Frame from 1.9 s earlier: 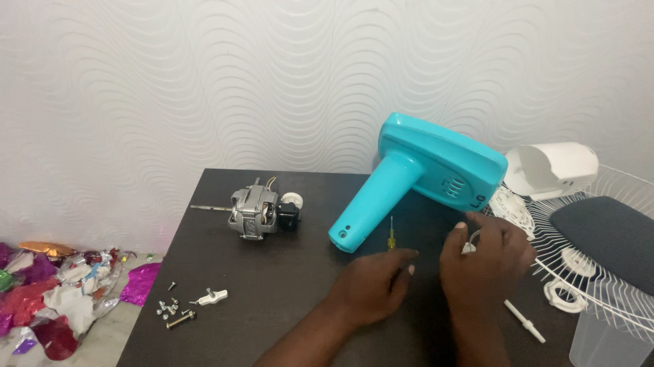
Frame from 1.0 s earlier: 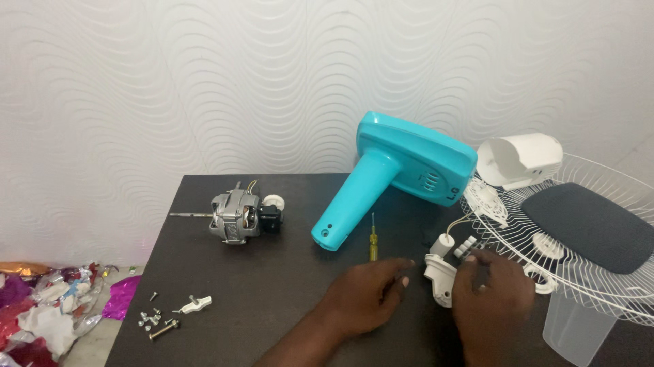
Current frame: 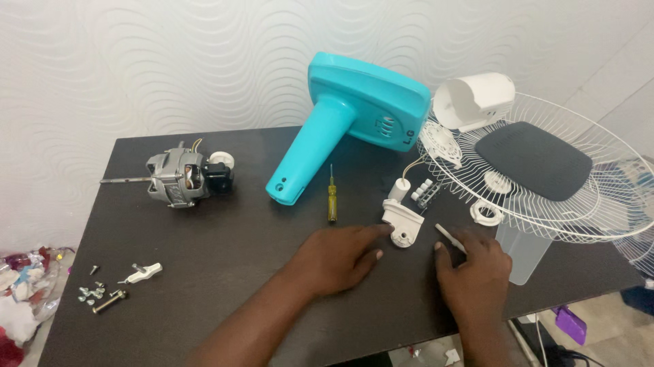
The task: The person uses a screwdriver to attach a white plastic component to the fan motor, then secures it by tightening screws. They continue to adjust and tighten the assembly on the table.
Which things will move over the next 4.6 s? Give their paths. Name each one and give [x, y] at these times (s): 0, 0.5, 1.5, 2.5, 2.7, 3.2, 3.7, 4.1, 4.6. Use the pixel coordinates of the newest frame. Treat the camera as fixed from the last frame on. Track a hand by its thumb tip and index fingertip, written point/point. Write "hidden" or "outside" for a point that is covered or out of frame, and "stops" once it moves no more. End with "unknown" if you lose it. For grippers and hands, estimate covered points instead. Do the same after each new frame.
white plastic gear shaft: [452, 240] [444, 237] [362, 254] [240, 232] [221, 224] [204, 204] [209, 199] [210, 199] [208, 192]
metal fan motor: [181, 177] [181, 177] [181, 177] [181, 177] [181, 177] [181, 177] [181, 177] [175, 164] [184, 167]
left hand: [377, 254]/[388, 228] [380, 249]/[385, 229] [345, 251]/[341, 246] [225, 230]/[226, 212] [221, 228]/[207, 204] [210, 233]/[200, 210] [193, 218]/[180, 191] [176, 153]/[173, 142] [196, 154]/[178, 149]
right hand: [438, 247]/[454, 231] [447, 247]/[452, 239] [371, 258]/[373, 249] [256, 242]/[265, 239] [241, 233]/[248, 232] [216, 221]/[232, 220] [220, 214]/[237, 214] [218, 209]/[235, 211] [217, 202]/[236, 209]

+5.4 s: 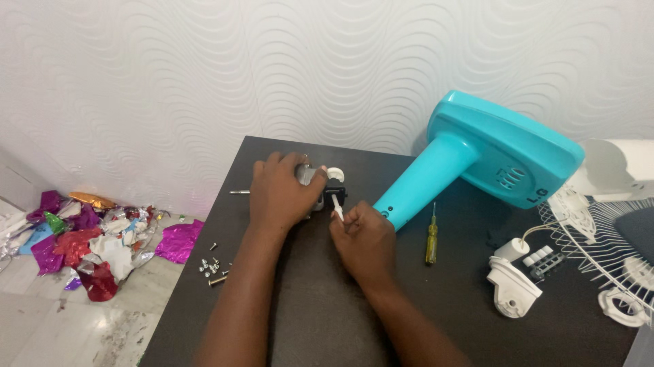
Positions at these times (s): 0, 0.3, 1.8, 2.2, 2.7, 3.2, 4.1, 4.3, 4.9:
white plastic gear shaft: [337, 207] [334, 209] [332, 211] [331, 210] [335, 211] [337, 212] hidden hidden [347, 219]
metal fan motor: [306, 180] [307, 184] [304, 185] [305, 184] [307, 184] [313, 185] [308, 201] stops
left hand: [323, 172]/[304, 163] [322, 177]/[307, 166] [320, 179]/[307, 168] [320, 179]/[307, 167] [324, 180]/[311, 165] [331, 180]/[314, 166] [382, 214]/[385, 197] [390, 224]/[395, 209] [407, 245]/[413, 228]
right hand: [333, 215]/[347, 226] [324, 217]/[343, 231] [327, 226]/[339, 226] [327, 224]/[339, 229] [329, 221]/[340, 230] [336, 218]/[347, 227] [352, 243]/[362, 236] [372, 265]/[367, 248] [422, 248]/[422, 249]

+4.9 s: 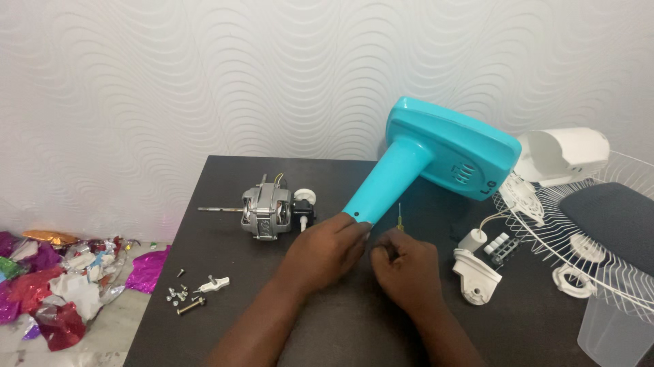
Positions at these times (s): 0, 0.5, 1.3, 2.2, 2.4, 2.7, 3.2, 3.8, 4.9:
left hand: [363, 244]/[367, 228] [389, 262]/[397, 243] [390, 270]/[398, 245] [398, 261]/[394, 261] stops
right hand: [378, 246]/[379, 247] [417, 223]/[423, 219] [410, 222]/[421, 216] [411, 224]/[417, 233] [414, 223]/[421, 235] [418, 223]/[430, 222] [413, 222]/[435, 223] [417, 221]/[430, 220] [413, 230]/[423, 227]

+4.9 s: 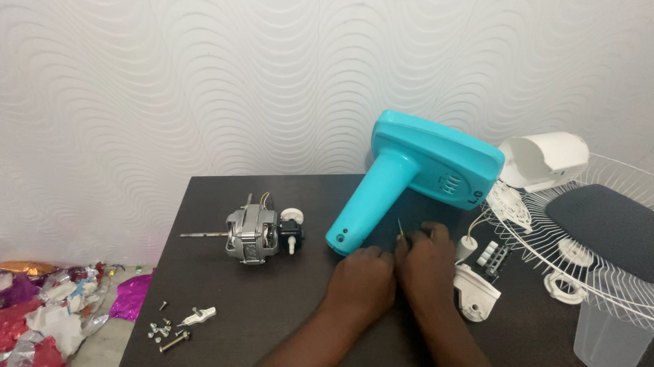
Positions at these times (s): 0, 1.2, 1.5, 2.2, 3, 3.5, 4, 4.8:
white plastic gear shaft: [291, 245] [291, 245] [291, 245] [291, 245] [291, 245] [291, 245] [280, 250] [270, 249]
black plastic gearbox cover: hidden [397, 236] [383, 235] [351, 237] [330, 246] [286, 232] [290, 234] [291, 238]
yellow screwdriver: [402, 231] [383, 243] [382, 262] stops
left hand: [387, 271]/[383, 271] [377, 247]/[376, 241] [365, 241]/[363, 218] [340, 231]/[336, 220] [281, 196]/[271, 198] [267, 192]/[256, 205] [258, 220]/[243, 202] [258, 228]/[252, 199]
right hand: [400, 241]/[410, 238] [400, 241]/[396, 217] [385, 244]/[381, 220] [359, 243]/[356, 224] [343, 254]/[339, 242] [298, 235]/[297, 226] [293, 252]/[298, 237] [294, 253]/[299, 227]

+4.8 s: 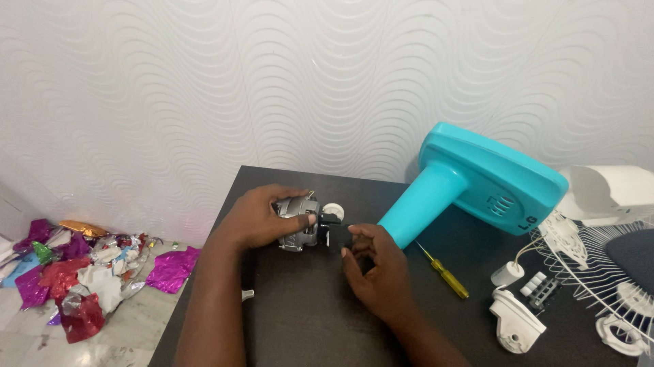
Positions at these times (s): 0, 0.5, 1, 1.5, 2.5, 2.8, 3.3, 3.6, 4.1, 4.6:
black plastic gearbox cover: [342, 236] [336, 235] [332, 238] [332, 234] [333, 233] [335, 231] [331, 231] stops
left hand: [313, 222]/[307, 193] [313, 225]/[306, 198] [314, 224]/[306, 198] [315, 224]/[307, 199] [314, 228]/[309, 201] [315, 225]/[307, 199] [317, 223]/[310, 196] [315, 221]/[312, 193] [316, 237]/[308, 192] [314, 233]/[307, 196]
right hand: [343, 252]/[352, 227] [340, 251]/[347, 221] [336, 252]/[345, 223] [337, 250]/[341, 219] [333, 254]/[347, 219] [335, 251]/[348, 220] [330, 251]/[339, 210] [329, 251]/[341, 216] [325, 251]/[338, 223] [317, 245]/[338, 210]

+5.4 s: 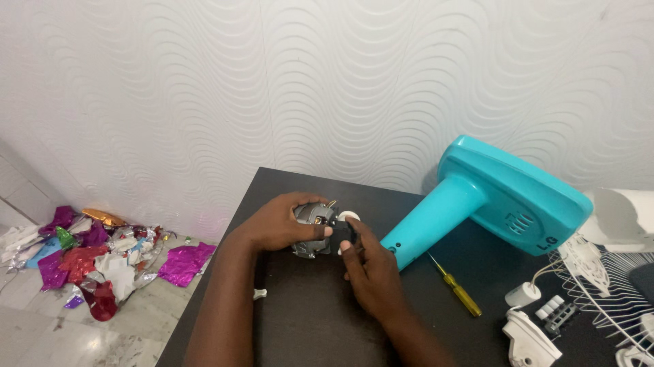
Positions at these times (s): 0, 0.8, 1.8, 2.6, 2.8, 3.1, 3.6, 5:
left hand: [330, 236]/[323, 203] [331, 237]/[322, 205] [333, 235]/[313, 202] [230, 257]/[233, 247] [216, 274]/[220, 264] [206, 287]/[211, 276] [214, 303]/[210, 295] [335, 239]/[334, 231]

